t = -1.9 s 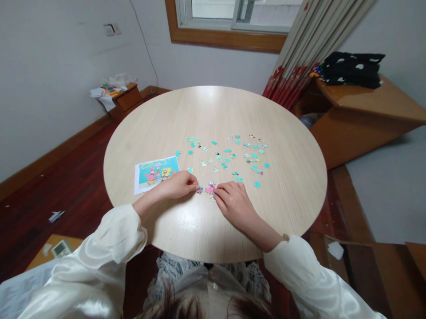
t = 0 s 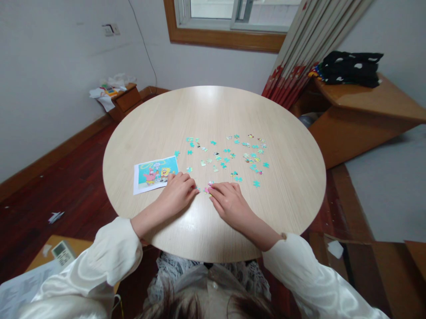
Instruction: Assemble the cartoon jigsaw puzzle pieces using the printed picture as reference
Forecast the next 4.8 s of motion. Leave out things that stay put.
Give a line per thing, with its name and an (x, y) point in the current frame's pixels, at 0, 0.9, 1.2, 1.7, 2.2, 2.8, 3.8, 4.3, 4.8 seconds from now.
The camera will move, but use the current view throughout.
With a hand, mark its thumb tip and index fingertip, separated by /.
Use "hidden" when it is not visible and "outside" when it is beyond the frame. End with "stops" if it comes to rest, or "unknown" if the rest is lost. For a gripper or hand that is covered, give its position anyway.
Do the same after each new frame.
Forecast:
teal and pink flower-patterned puzzle piece: (199, 192) (205, 202) (205, 202) (205, 202) (203, 204) (205, 212) stops
left hand: (198, 189)/(195, 191) (206, 201)/(205, 201) (206, 201)/(205, 201) (203, 202)/(205, 202) (199, 202)/(200, 204) (203, 211)/(207, 212) (186, 189)/(181, 200) (164, 176)/(163, 164) (161, 172)/(164, 171)
right hand: (211, 197)/(206, 191) (216, 197)/(205, 191) (217, 197)/(205, 191) (217, 196)/(205, 191) (211, 208)/(204, 205) (208, 218)/(204, 213) (235, 204)/(229, 202) (264, 182)/(257, 179) (261, 180)/(255, 177)

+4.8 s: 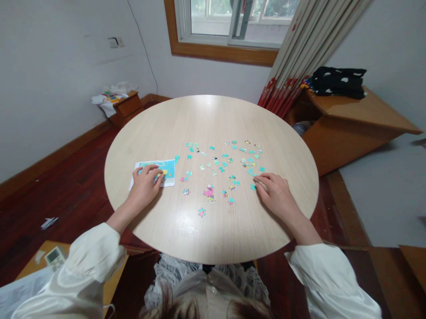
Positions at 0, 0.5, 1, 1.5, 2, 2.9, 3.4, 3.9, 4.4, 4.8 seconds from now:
pink puzzle piece with teal edge: (184, 179) (184, 180) (187, 182) (193, 184) stops
pale green puzzle piece: hidden hidden hidden hidden hidden hidden hidden hidden (233, 163) (215, 178)
left hand: (162, 175)/(165, 174) (183, 180)/(183, 181) (183, 181)/(185, 183) (188, 181)/(188, 184) (192, 167)/(194, 170) (187, 168)/(192, 169) (199, 174)/(205, 172) (200, 170)/(200, 170) (196, 168)/(199, 170) (191, 163)/(187, 170)
right hand: (258, 183)/(252, 181) (239, 188)/(232, 184) (232, 189)/(225, 186) (240, 169)/(235, 168) (236, 175)/(231, 176) (244, 162)/(241, 162) (235, 163)/(232, 164) (233, 162)/(231, 164) (232, 162)/(234, 164) (214, 174)/(214, 176)

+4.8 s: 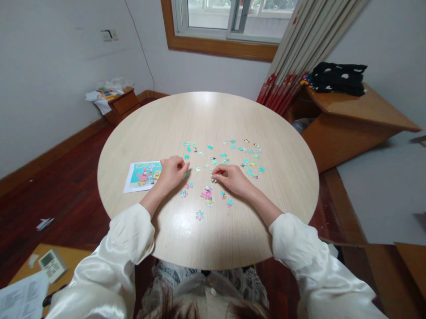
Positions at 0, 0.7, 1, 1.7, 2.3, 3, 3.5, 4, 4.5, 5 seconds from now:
left hand: (188, 164)/(184, 172) (187, 171)/(187, 175) (187, 169)/(183, 175) (172, 163)/(177, 161) (185, 173)/(183, 171) (186, 176)/(185, 177) (186, 175)/(185, 176) (186, 172)/(188, 175) (197, 192)/(209, 192) (197, 192)/(209, 190)
right hand: (212, 175)/(213, 178) (210, 180)/(213, 182) (212, 177)/(213, 180) (225, 170)/(219, 171) (224, 171)/(219, 172) (232, 167)/(228, 168) (219, 181)/(209, 185) (229, 174)/(218, 178) (249, 167)/(241, 168) (259, 165)/(256, 165)

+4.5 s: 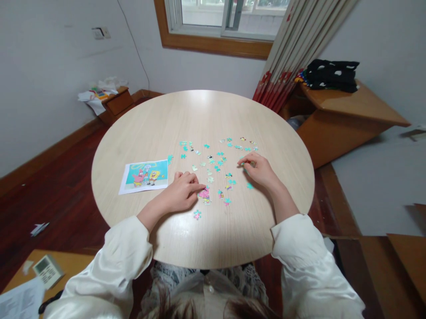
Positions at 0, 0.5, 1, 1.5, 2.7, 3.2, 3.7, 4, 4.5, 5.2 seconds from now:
pink and teal cartoon-head puzzle piece: hidden (252, 174) (251, 174) (249, 175) (207, 177) (206, 180) stops
left hand: (194, 192)/(206, 191) (194, 192)/(206, 189) (193, 188)/(205, 187) (187, 180)/(196, 181) (205, 178)/(208, 181) (206, 204)/(211, 198) (208, 209)/(210, 196) stops
right hand: (245, 165)/(237, 166) (255, 163)/(252, 162) (250, 174)/(250, 175) (250, 176)/(248, 177) (204, 171)/(208, 170) (203, 179)/(204, 179) (203, 180)/(202, 180) (203, 180)/(202, 181) (204, 181)/(204, 182) (205, 177)/(204, 180)

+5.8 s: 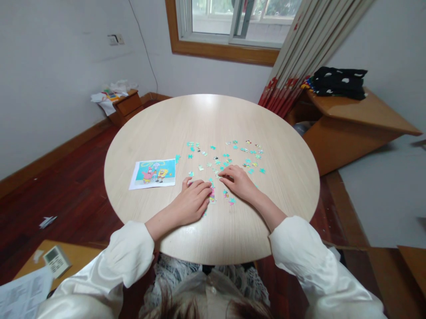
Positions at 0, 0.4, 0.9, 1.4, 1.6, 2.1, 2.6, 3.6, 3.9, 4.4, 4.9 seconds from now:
teal and coral puzzle piece: (232, 200) (232, 200) (232, 200) (234, 202) (239, 203) (239, 201) (239, 200) stops
left hand: (208, 199)/(214, 195) (206, 206)/(214, 192) (208, 201)/(216, 190) (199, 199)/(205, 203) (199, 200)/(200, 206) (187, 191)/(184, 197) (182, 183)/(182, 187) (185, 181)/(188, 185) (185, 184)/(178, 191) (186, 186)/(184, 189) (181, 187)/(179, 191)
right hand: (220, 178)/(218, 178) (227, 181)/(223, 181) (235, 197)/(229, 198) (237, 205)/(233, 204) (241, 204)/(236, 203) (238, 202)/(235, 203) (238, 204)/(234, 204) (238, 205)/(234, 205) (239, 205)/(235, 205) (243, 197)/(238, 198) (237, 190)/(232, 188)

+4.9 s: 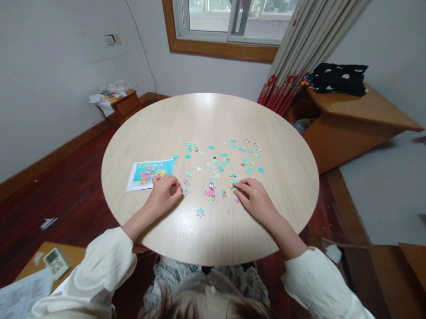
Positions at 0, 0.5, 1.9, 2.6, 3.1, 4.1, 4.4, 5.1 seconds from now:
yellow multicolored puzzle piece: (232, 186) (233, 189) (222, 209) stops
left hand: (178, 187)/(177, 191) (177, 181)/(174, 186) (186, 195)/(187, 194) (197, 196)/(194, 201) (193, 177)/(190, 186) (187, 174)/(183, 184) (184, 173)/(181, 182) (175, 170)/(178, 172)
right hand: (235, 190)/(230, 188) (235, 189)/(233, 190) (222, 211)/(226, 219) (257, 191)/(251, 189) (252, 181)/(243, 177) (224, 166)/(218, 166) (228, 156)/(221, 156) (238, 166)/(228, 162)

